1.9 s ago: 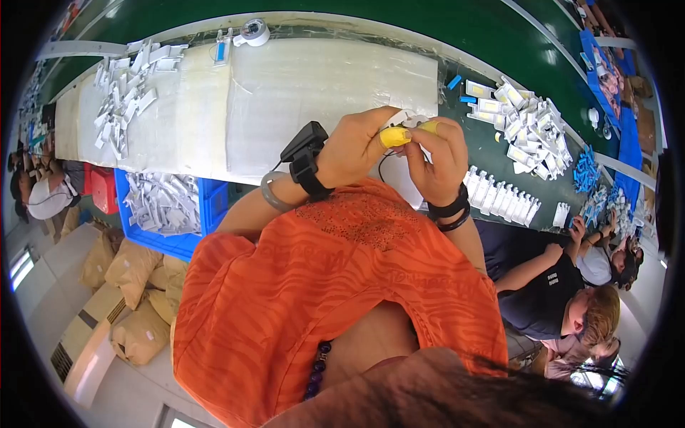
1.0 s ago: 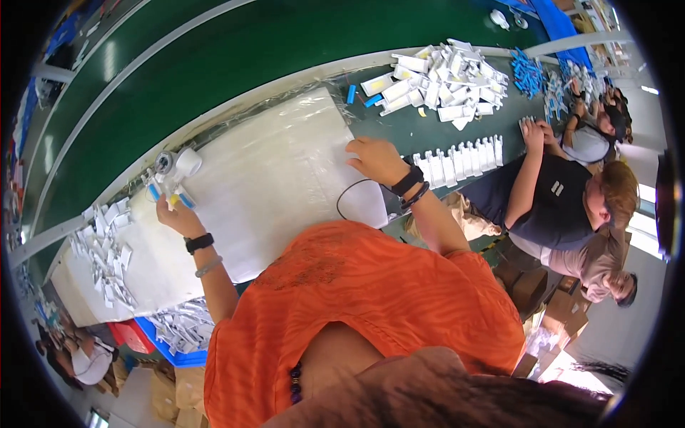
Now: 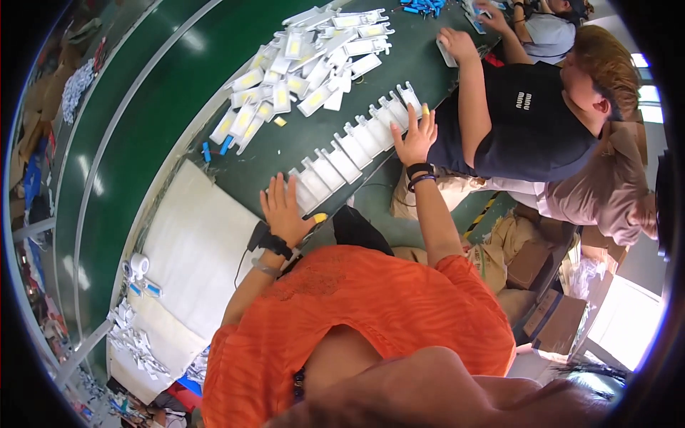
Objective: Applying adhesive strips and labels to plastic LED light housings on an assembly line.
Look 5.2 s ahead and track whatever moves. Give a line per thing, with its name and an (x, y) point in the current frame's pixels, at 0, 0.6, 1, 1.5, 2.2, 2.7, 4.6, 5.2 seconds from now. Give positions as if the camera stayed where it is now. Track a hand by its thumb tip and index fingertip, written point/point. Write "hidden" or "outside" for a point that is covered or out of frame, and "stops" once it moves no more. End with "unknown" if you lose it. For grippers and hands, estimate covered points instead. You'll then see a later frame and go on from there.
row of white plastic housings: (351, 150) (363, 139) (388, 111) (416, 84) (411, 88) (401, 95) stops
white mini fan with open handle and blue battery: outside outside outside outside outside outside outside (178, 107)
left hand: (319, 213)/(291, 174) (329, 196)/(306, 160) (362, 160)/(338, 125) (390, 132)/(369, 98) (362, 140)/(352, 114) (253, 182)/(249, 171) (209, 191)/(223, 197) (192, 172)/(173, 169)
right hand: (392, 125)/(413, 105) (390, 116)/(399, 91) (412, 87)/(420, 66) (433, 99)/(443, 89) (420, 102)/(429, 89) (313, 162)/(301, 164) outside (194, 71)/(196, 80)

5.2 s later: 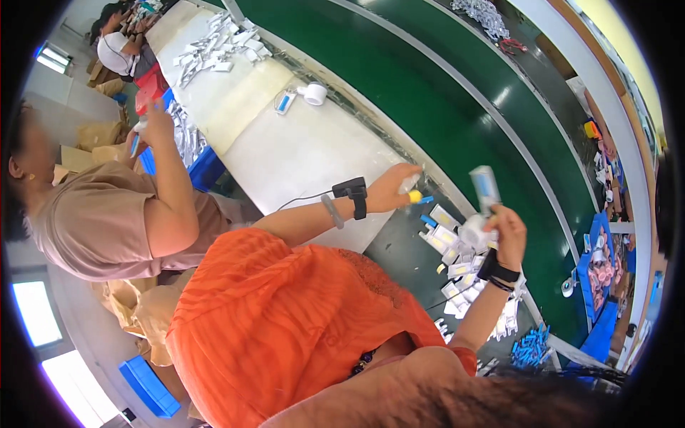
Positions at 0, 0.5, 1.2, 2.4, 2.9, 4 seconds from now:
white mini fan with open handle and blue battery: (481, 210) (388, 243) (382, 190) (379, 221) (344, 225) (364, 234)
left hand: (414, 194)/(417, 171) (358, 238)/(368, 225) (346, 185)/(356, 183) (353, 212)/(362, 214) (349, 213)/(360, 214) (345, 246)/(364, 234)
right hand: (502, 214)/(494, 210) (373, 248)/(375, 244) (378, 196)/(382, 189) (369, 219)/(372, 213) (361, 229)/(365, 225) (360, 251)/(363, 249)

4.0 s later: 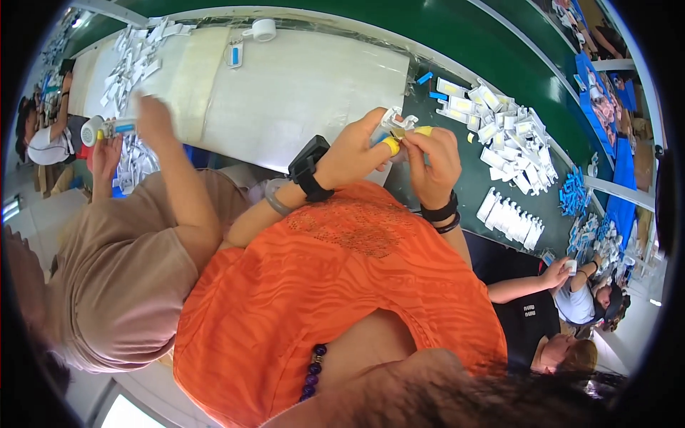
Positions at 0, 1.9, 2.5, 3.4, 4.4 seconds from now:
white mini fan with open handle and blue battery: (392, 131) (375, 115) (375, 109) (378, 117) (381, 121)
left hand: (389, 143)/(400, 123) (367, 112)/(375, 107) (347, 107)/(351, 104) (350, 116)/(354, 112) (356, 108)/(358, 110)
right hand: (405, 143)/(410, 137) (391, 113)/(391, 98) (389, 117)/(412, 80) (392, 124)/(414, 88) (395, 128)/(418, 98)

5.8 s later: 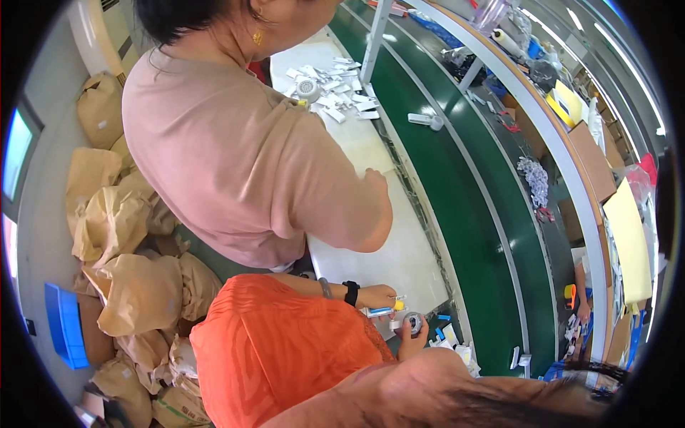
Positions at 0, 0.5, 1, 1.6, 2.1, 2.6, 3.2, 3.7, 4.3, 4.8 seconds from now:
white mini fan with open handle and blue battery: (396, 317) (379, 302) (368, 291) (367, 292) (372, 293) (417, 284) (440, 270) (472, 214) stops
left hand: (396, 305)/(395, 309) (389, 290)/(389, 295) (372, 274)/(373, 282) (371, 274)/(371, 281) (370, 274)/(371, 281) (404, 270)/(405, 283) (426, 251)/(429, 259) (424, 241)/(425, 242) (416, 253)/(421, 255) (416, 254)/(422, 256)
right hand: (405, 323)/(418, 316) (410, 318)/(392, 313) (390, 316)/(384, 315) (389, 316)/(384, 315) (425, 342)/(412, 338) (397, 335)/(381, 337) (394, 335)/(381, 342) stops

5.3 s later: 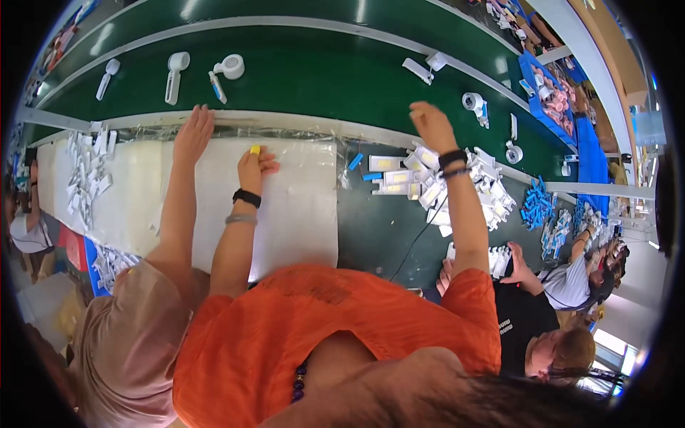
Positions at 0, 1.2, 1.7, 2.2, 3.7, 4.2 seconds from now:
white mini fan with open handle and blue battery: (426, 66) (338, 237) (331, 257) (324, 263) (355, 274) (351, 276)
left hand: (255, 150)/(265, 148) (338, 234)/(343, 194) (326, 247)/(328, 232) (325, 238)/(339, 226) (358, 268)/(362, 241) (355, 262)/(358, 240)
right hand: (414, 117)/(412, 108) (347, 219)/(353, 227) (355, 244)/(355, 239) (350, 246)/(354, 241) (363, 250)/(369, 251) (363, 253)/(367, 255)

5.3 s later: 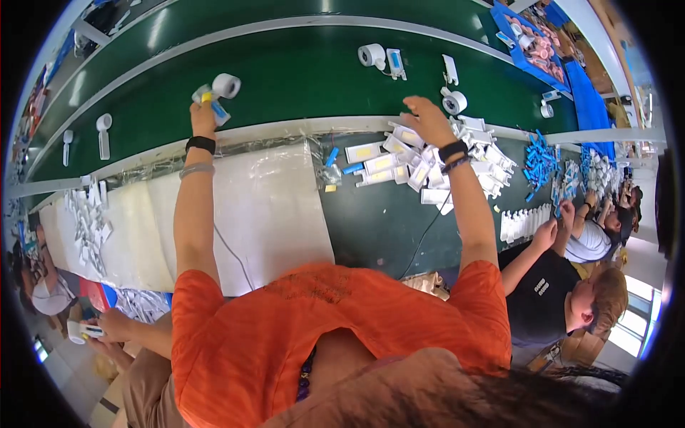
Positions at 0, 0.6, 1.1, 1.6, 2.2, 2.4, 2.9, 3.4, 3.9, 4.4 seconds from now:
white mini fan with open handle and blue battery: (218, 98) (184, 97) (184, 97) hidden hidden hidden hidden hidden hidden hidden
white mini fan with open handle and blue battery: (382, 60) (349, 111) (349, 225) (347, 279) (365, 281) (368, 285) (364, 248) (342, 248) (345, 253) (351, 265)
left hand: (205, 99)/(204, 101) (310, 158)/(298, 129) (351, 247)/(345, 219) (341, 261)/(351, 239) (328, 255)/(348, 241) (340, 258)/(365, 247) (347, 237)/(354, 223) (337, 236)/(346, 226) (341, 249)/(351, 227) (347, 267)/(358, 241)
right hand: (402, 116)/(403, 103) (353, 94)/(353, 100) (357, 214)/(354, 219) (358, 267)/(349, 273) (352, 272)/(349, 269) (358, 264)/(350, 267) (378, 248)/(384, 242) (367, 245)/(371, 237) (364, 251)/(368, 246) (361, 263)/(364, 262)

